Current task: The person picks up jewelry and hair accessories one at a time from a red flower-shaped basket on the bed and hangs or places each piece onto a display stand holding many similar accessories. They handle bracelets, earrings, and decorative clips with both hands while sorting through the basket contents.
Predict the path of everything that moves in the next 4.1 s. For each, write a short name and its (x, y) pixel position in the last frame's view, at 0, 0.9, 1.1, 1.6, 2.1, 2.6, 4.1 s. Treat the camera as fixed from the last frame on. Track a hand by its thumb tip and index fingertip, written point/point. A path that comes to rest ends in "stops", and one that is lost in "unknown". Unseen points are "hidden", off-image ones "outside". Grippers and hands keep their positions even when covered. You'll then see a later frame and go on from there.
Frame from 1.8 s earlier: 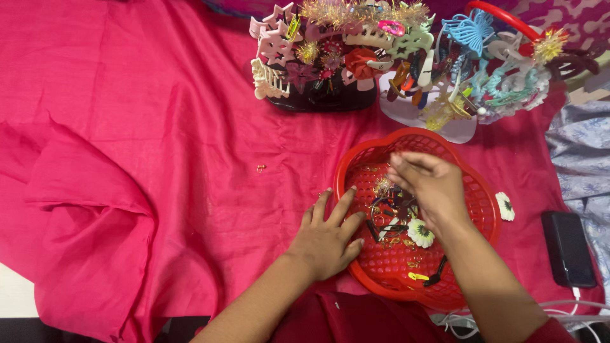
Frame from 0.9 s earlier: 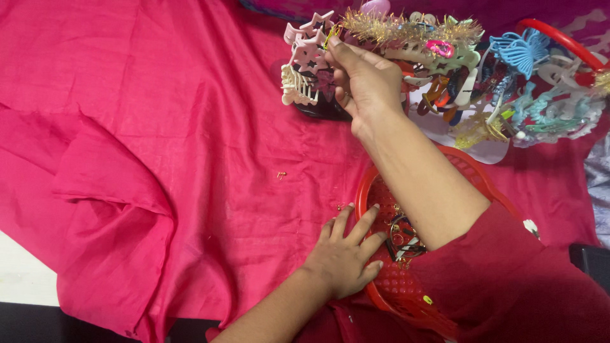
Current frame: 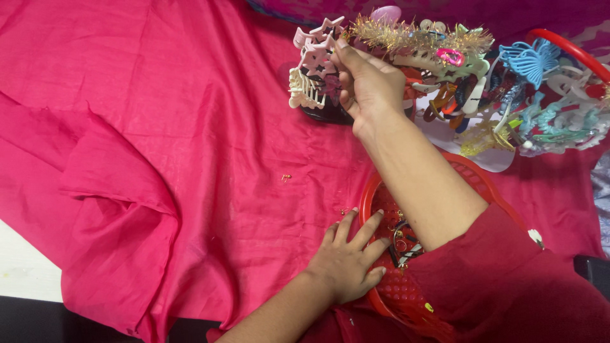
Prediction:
yellow hair clip: (429, 307) (429, 307) (430, 306) (434, 304) (415, 309) (413, 308) (437, 237)
left hand: (383, 272)/(386, 239) (383, 278)/(387, 244) (381, 278)/(387, 244) (381, 281)/(387, 246) (379, 284)/(385, 249) (379, 286)/(385, 251) (384, 283)/(387, 247)
right hand: (339, 43)/(339, 48) (431, 284)/(447, 275) (421, 310)/(454, 295) (432, 293)/(438, 298) (432, 317)/(456, 318) (415, 314)/(428, 317) (451, 252)/(442, 239)

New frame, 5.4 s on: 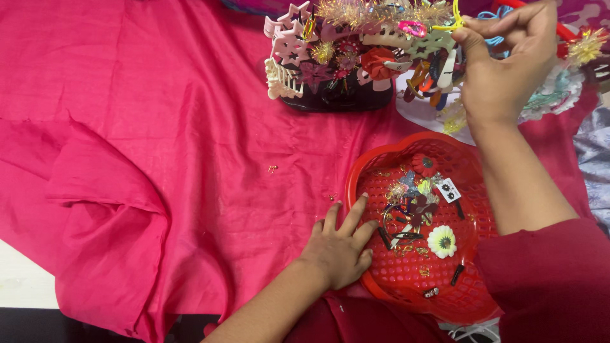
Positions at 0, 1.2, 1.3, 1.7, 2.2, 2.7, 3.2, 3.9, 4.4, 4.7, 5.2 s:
white daisy hair clip: (441, 241) (441, 241) (441, 241) (443, 244) (444, 257) (444, 269) stops
dark brown flower clip: (422, 210) (422, 210) (422, 210) (422, 210) (425, 214) (443, 241) (441, 242) stops
yellow butterfly clip: (424, 187) (424, 187) (424, 187) (424, 187) (424, 187) (424, 187) (422, 217) (456, 219) (420, 219) (425, 221) (437, 215)
right hand: (463, 31)/(502, 29) (456, 132)/(479, 123) (463, 169)/(474, 162) (437, 247)/(448, 230) (424, 225)/(429, 191) (439, 245)/(438, 235) (421, 224)/(430, 210) (445, 223)/(451, 208) (422, 236)/(426, 213) (413, 235)/(432, 218) (410, 206)/(417, 177)

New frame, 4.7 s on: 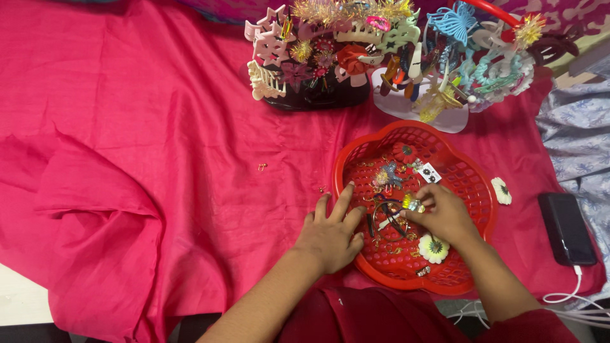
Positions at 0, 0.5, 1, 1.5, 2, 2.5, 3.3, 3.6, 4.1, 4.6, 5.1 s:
yellow butterfly clip: (411, 203) (421, 197) (430, 192) stops
blue butterfly clip: (391, 174) (391, 174) (422, 170) hidden hidden hidden (413, 189) stops
small red hair clip: hidden hidden (390, 191) (390, 191) (389, 191) (387, 185) (384, 148) (363, 59) outside outside outside
left hand: (360, 238)/(361, 207) (360, 237)/(361, 206) (360, 237)/(362, 206) (361, 238)/(362, 206) (361, 237)/(362, 205) (361, 235)/(362, 205) (361, 211)/(355, 182) (312, 108)/(313, 87) (317, 40)/outside (322, 29)/outside (321, 11)/outside
right hand: (400, 214)/(416, 196) (394, 185)/(398, 158) (428, 169)/(434, 167) (394, 186)/(397, 178) (391, 183)/(395, 181) (384, 184)/(391, 176) (386, 154)/(388, 143) (364, 75)/(370, 66) (354, 2)/outside outside outside

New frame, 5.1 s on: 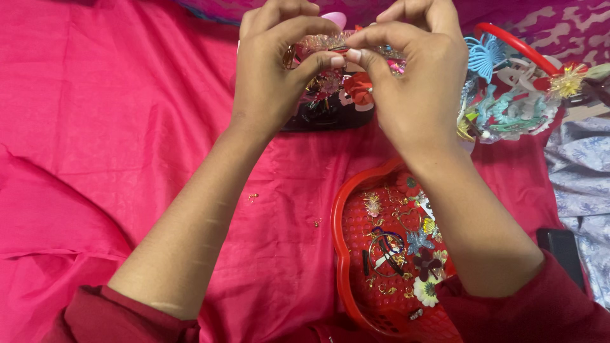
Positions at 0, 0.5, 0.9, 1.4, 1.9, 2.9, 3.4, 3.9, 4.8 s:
white daisy hair clip: (428, 290) (428, 290) (428, 290) (428, 290) (428, 290) (428, 290) (428, 290) (392, 295) (391, 266)
dark brown flower clip: (426, 263) (426, 263) (426, 263) (426, 263) (426, 263) (442, 269) (405, 255) (390, 216) (390, 216)
black hair clip: hidden hidden hidden hidden hidden hidden hidden (396, 283) (444, 245)
left hand: (333, 62)/(330, 24) (335, 77)/(325, 24) (329, 63)/(325, 35) (335, 59)/(332, 35) (337, 63)/(318, 17) (374, 296)/(374, 277) (371, 297)/(371, 275) (371, 304)/(369, 276) (367, 301)/(368, 276)
right hand: (359, 58)/(352, 38) (362, 58)/(361, 43) (353, 60)/(352, 41) (358, 54)/(356, 36) (367, 53)/(361, 35) (396, 301)/(434, 260) (406, 273)/(415, 243) (385, 318)/(414, 297) (433, 239)/(438, 230)

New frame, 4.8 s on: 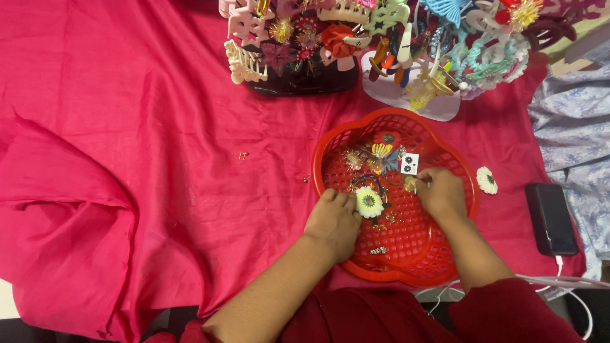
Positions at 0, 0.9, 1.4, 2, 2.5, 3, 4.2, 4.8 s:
black hair clip: (420, 180) (410, 180) (374, 179) (385, 167) (386, 168) (442, 23) hidden hidden
pale glittery butterfly clip: (411, 184) (391, 194) stops
left hand: (349, 233)/(350, 214) (367, 228)/(365, 207) (382, 183)/(378, 175) (382, 176)/(375, 171) (386, 184)/(367, 160) (371, 218)/(372, 209) (359, 215)/(362, 208) (357, 214)/(360, 208)
right hand: (412, 178)/(417, 171) (408, 173)/(414, 171) (381, 195)/(373, 181) (389, 181)/(389, 170) (403, 175)/(423, 169) (441, 50)/(466, 55) outside (397, 0)/(427, 12)

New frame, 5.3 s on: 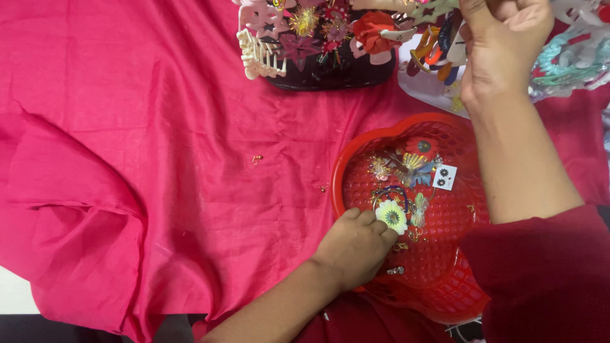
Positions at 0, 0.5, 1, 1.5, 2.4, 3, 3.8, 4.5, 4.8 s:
white daisy hair clip: (391, 217) (383, 214) (375, 212) (384, 211) (405, 210) (398, 213) (398, 227) hidden hidden
pale glittery butterfly clip: (419, 210) (419, 210) (419, 210) (406, 244) (411, 238) (415, 232) (419, 235) stops
left hand: (379, 252)/(383, 244) (387, 253)/(401, 212) (374, 267)/(393, 233) (380, 259)/(385, 240) (423, 240)/(407, 228) (412, 237)/(402, 223) (418, 268)/(395, 245) (439, 251)/(443, 220) (417, 225)/(425, 211)
right hand: outside (463, 122)/(473, 115) (396, 264)/(410, 225) (394, 255)/(402, 236) (466, 231)/(450, 227) (452, 247)/(435, 219) (449, 239)/(447, 231) (437, 233)/(434, 219) (431, 225)/(426, 209)

